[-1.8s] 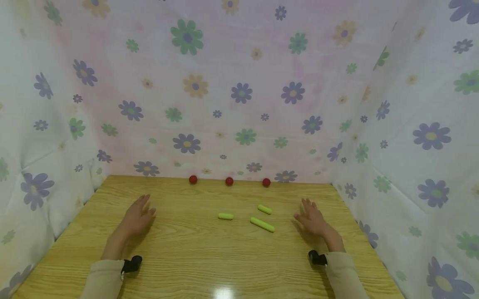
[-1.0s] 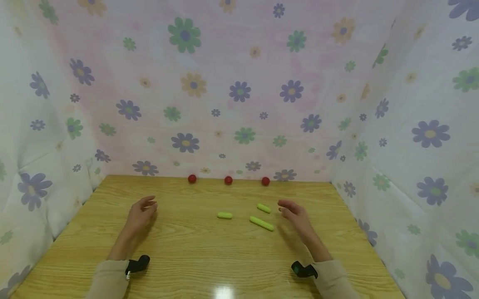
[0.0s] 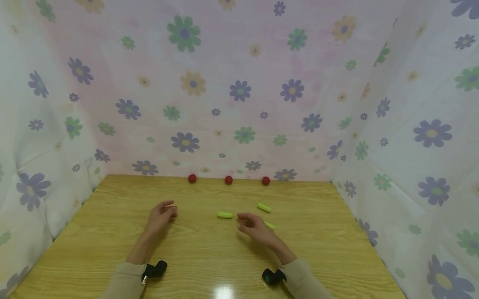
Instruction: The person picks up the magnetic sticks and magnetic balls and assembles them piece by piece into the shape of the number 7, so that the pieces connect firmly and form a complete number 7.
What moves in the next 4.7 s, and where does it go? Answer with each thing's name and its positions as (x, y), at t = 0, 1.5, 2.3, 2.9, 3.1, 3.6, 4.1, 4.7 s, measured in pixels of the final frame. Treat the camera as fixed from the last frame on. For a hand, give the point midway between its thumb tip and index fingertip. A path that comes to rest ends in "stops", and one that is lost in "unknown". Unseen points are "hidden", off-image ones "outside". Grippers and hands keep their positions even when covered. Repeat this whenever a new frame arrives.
red magnetic ball: (192, 179) (192, 179) (192, 179) (193, 179) (192, 178) (190, 185) (190, 189) (199, 194)
left hand: (178, 206) (190, 182) (191, 176) (197, 174) (199, 178) (197, 185) (196, 188) (205, 194)
right hand: (242, 222) (231, 216) (231, 217) (231, 217) (231, 217) (231, 217) (234, 212) (236, 209)

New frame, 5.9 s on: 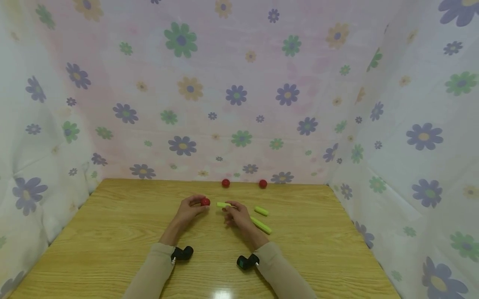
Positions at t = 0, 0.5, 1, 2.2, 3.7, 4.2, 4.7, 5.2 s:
right hand: (230, 205) (230, 202) (228, 203) (228, 204) (231, 200) (233, 202) (243, 203) (263, 197)

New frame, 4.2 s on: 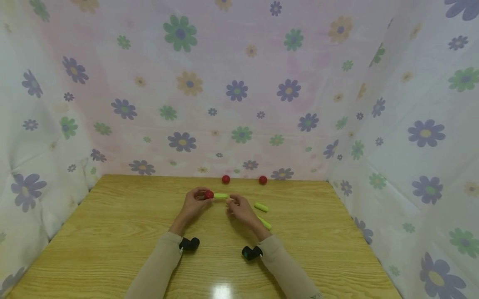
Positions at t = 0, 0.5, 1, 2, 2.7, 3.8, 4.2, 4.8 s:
right hand: (233, 199) (244, 199) (263, 194) (278, 193) (277, 189) (273, 183) (270, 181) (268, 182)

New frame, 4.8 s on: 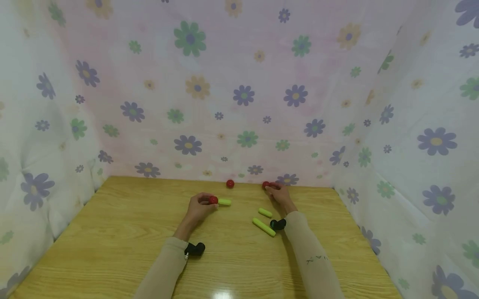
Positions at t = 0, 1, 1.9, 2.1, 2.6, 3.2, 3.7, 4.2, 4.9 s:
red magnetic ball: (266, 185) (269, 185) (268, 187) (268, 188) (263, 190) (255, 190) (248, 195) (239, 202) (235, 203)
right hand: (272, 186) (275, 185) (274, 186) (273, 187) (267, 190) (260, 189) (252, 194) (244, 200) (240, 203)

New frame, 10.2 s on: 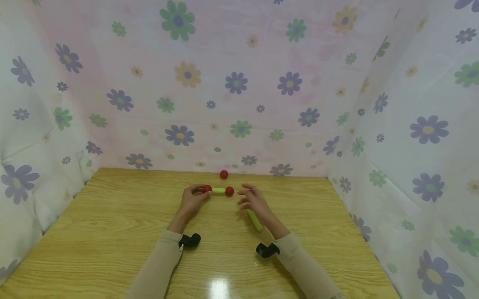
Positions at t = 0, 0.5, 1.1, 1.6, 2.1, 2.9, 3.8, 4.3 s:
long yellow-green magnetic stick: (254, 220) (254, 220) (254, 220) (254, 220) (252, 221) (240, 225) (239, 223) (236, 221)
right hand: (247, 188) (256, 195) (261, 203) (261, 211) (257, 220) (244, 224) (243, 221) (242, 217)

